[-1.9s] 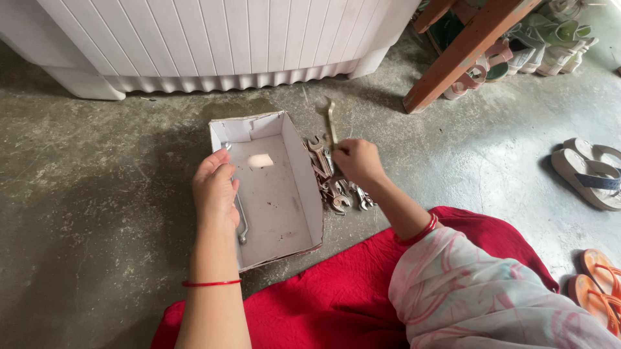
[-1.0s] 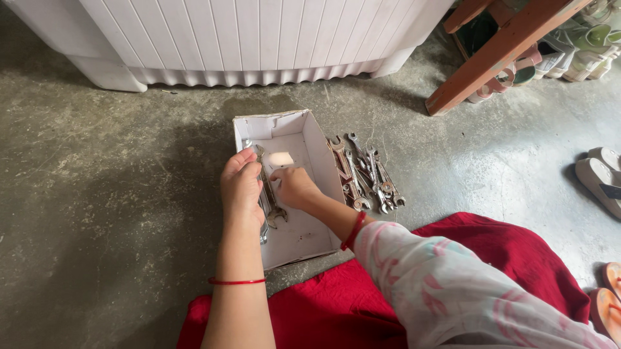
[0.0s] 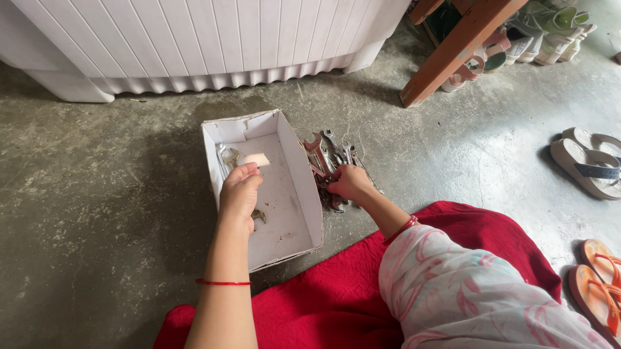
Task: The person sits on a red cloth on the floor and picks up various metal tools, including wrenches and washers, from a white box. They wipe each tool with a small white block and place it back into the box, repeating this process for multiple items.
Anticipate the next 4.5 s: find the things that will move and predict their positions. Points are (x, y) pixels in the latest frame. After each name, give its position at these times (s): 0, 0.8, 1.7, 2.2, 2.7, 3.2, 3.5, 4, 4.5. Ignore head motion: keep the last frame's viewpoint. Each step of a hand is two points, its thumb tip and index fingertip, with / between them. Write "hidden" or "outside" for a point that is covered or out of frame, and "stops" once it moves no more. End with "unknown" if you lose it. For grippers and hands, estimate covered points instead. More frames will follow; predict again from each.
brownish open-end wrench: (323, 165) (246, 185) (243, 184) (241, 184) (241, 184) (241, 184) (241, 184) (241, 184) hidden
dark steel open-end wrench: hidden hidden hidden hidden hidden (322, 173) (321, 171) (277, 159) (242, 189)
left hand: (260, 178)/(258, 166) (214, 170)/(209, 154) (256, 168)/(254, 155) (288, 186)/(288, 173) (285, 186)/(285, 173) (260, 176)/(259, 161) (244, 171)/(242, 156) (221, 166)/(216, 150) (213, 163)/(209, 147)
right hand: (330, 189)/(337, 179) (251, 198)/(256, 195) (293, 168)/(287, 160) (354, 176)/(350, 170) (317, 171)/(326, 166) (321, 173)/(331, 173) (321, 171)/(328, 175) (283, 163)/(280, 152) (241, 181)/(241, 169)

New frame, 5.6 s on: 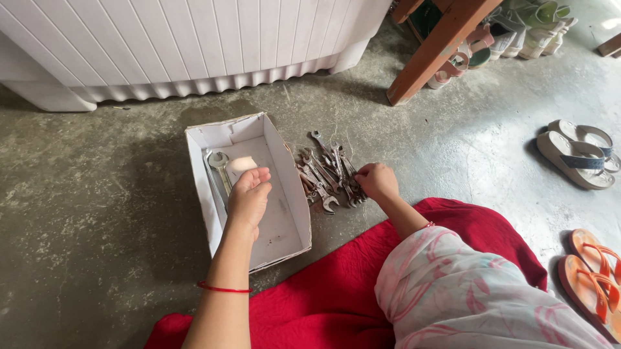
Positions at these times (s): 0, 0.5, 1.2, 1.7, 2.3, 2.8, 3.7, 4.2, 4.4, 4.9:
tarnished open-end wrench: (354, 178) (356, 165) (230, 180) (226, 191) (226, 187) (225, 183) (225, 183) hidden hidden hidden
wide silver open-end wrench: (319, 183) (319, 183) (319, 183) (319, 183) (319, 183) (319, 183) (319, 178) (327, 182) (323, 172) (226, 183)
left hand: (268, 185)/(268, 172) (238, 177)/(238, 163) (200, 172)/(194, 156) (197, 170)/(192, 153) (226, 171)/(225, 155) (274, 187)/(276, 174) (269, 186)/(270, 172) (250, 178)/(249, 164) (222, 174)/(216, 158) (201, 173)/(195, 156)
right hand: (358, 178)/(361, 174) (359, 172)/(360, 172) (230, 186)/(232, 187) (224, 193)/(227, 183) (239, 185)/(237, 167) (331, 179)/(329, 175) (328, 194)/(331, 190) (342, 190)/(342, 173) (333, 184)/(329, 163) (241, 191)/(237, 183)

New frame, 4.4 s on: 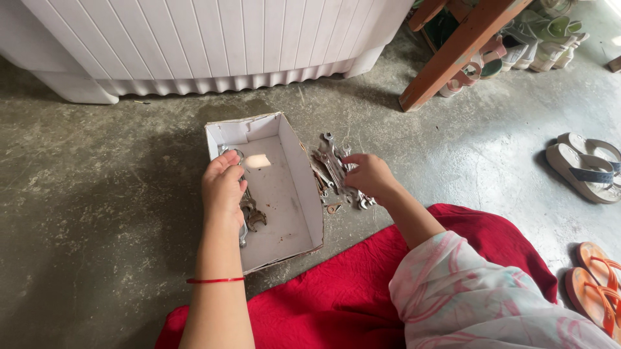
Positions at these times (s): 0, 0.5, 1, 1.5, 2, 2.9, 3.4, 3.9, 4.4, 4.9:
wide silver open-end wrench: (339, 171) (245, 177) (249, 178) stops
rusty open-end wrench: hidden hidden hidden hidden hidden hidden hidden (360, 191) (359, 188) (280, 176)
silver double open-end wrench: hidden hidden hidden hidden hidden (352, 194) (357, 186) (360, 173) stops
left hand: (240, 168)/(235, 152) (221, 166)/(215, 149) (229, 164)/(224, 149) (275, 170)/(275, 156) (295, 191)/(295, 176) (295, 189)/(294, 175) (294, 189)/(292, 174) (291, 186)/(289, 171) (250, 168)/(248, 155) (241, 169)/(238, 153)
right hand: (346, 183)/(343, 163) (256, 187)/(251, 179) (265, 184)/(260, 175) (299, 180)/(288, 164) (367, 184)/(364, 180) (348, 191)/(357, 186) (362, 185)/(364, 176) (353, 195)/(361, 192) (362, 197)/(363, 192) (285, 185)/(284, 181)

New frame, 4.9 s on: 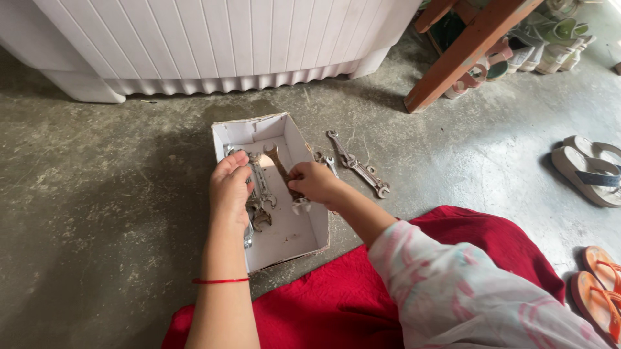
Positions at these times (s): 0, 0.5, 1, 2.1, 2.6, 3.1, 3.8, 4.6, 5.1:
rusty open-end wrench: (285, 176) (266, 179) (266, 182) (273, 177) (273, 177) (273, 177) hidden hidden hidden
silver double open-end wrench: (366, 175) (366, 175) (366, 175) (366, 175) (365, 172) (355, 167) (263, 180) hidden hidden
left hand: (247, 169)/(244, 153) (240, 165)/(236, 149) (240, 165)/(236, 150) (312, 189)/(314, 176) (301, 185)/(301, 172) (250, 169)/(244, 152) (240, 164)/(235, 149) (285, 174)/(285, 160) (288, 179)/(288, 165)
right hand: (290, 185)/(289, 181) (264, 185)/(270, 176) (265, 186)/(273, 174) (363, 170)/(359, 166) (365, 178)/(370, 177) (355, 164)/(356, 162) (263, 175)/(266, 163) (310, 165)/(304, 157) (339, 185)/(346, 179)

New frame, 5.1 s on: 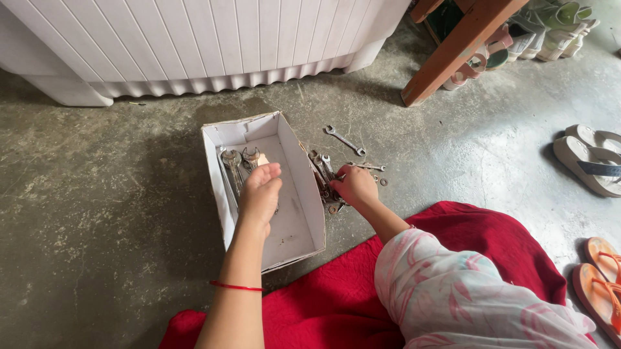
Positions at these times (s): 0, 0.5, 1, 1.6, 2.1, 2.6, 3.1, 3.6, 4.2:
slim shiny wrench: (332, 174) (328, 155) (265, 173) (268, 182) (268, 182) (268, 182) (268, 182) hidden hidden
slim dark wrench: hidden hidden hidden hidden (321, 174) (323, 173) (326, 159) (259, 176) (256, 176)
left hand: (278, 181)/(278, 167) (235, 167)/(230, 151) (233, 168)/(229, 153) (249, 170)/(249, 156) (264, 178)/(263, 165) (256, 175)/(254, 160) (249, 172)/(247, 158) (241, 169)/(238, 155) (251, 170)/(250, 156)
right hand: (333, 185)/(340, 177) (325, 165)/(328, 160) (271, 176)/(271, 171) (278, 177)/(272, 170) (329, 182)/(333, 178) (335, 181)/(337, 175) (330, 167)/(335, 164) (269, 179)/(271, 171) (274, 171)/(274, 165)

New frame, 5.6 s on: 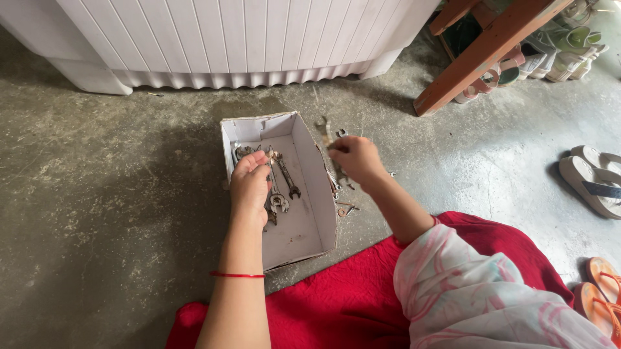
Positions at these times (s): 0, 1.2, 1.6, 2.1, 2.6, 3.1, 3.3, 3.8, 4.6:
slim grey open-end wrench: (335, 153) (276, 178) hidden hidden hidden hidden hidden hidden hidden
short silver wrench: (358, 145) (358, 145) (357, 147) (355, 150) (354, 157) (351, 161) (337, 141) (284, 174) (285, 178)
left hand: (266, 168)/(263, 154) (259, 166)/(253, 153) (291, 176)/(292, 162) (276, 174)/(276, 162) (273, 171)/(271, 158) (269, 170)/(265, 156) (268, 169)/(265, 155) (267, 168)/(262, 154) (278, 172)/(276, 159)
right hand: (332, 155)/(331, 151) (276, 174)/(278, 163) (331, 143)/(327, 139) (364, 154)/(364, 153) (356, 168)/(364, 161) (352, 165)/(355, 156) (337, 151)/(337, 140) (291, 173)/(290, 167) (304, 162)/(299, 158)

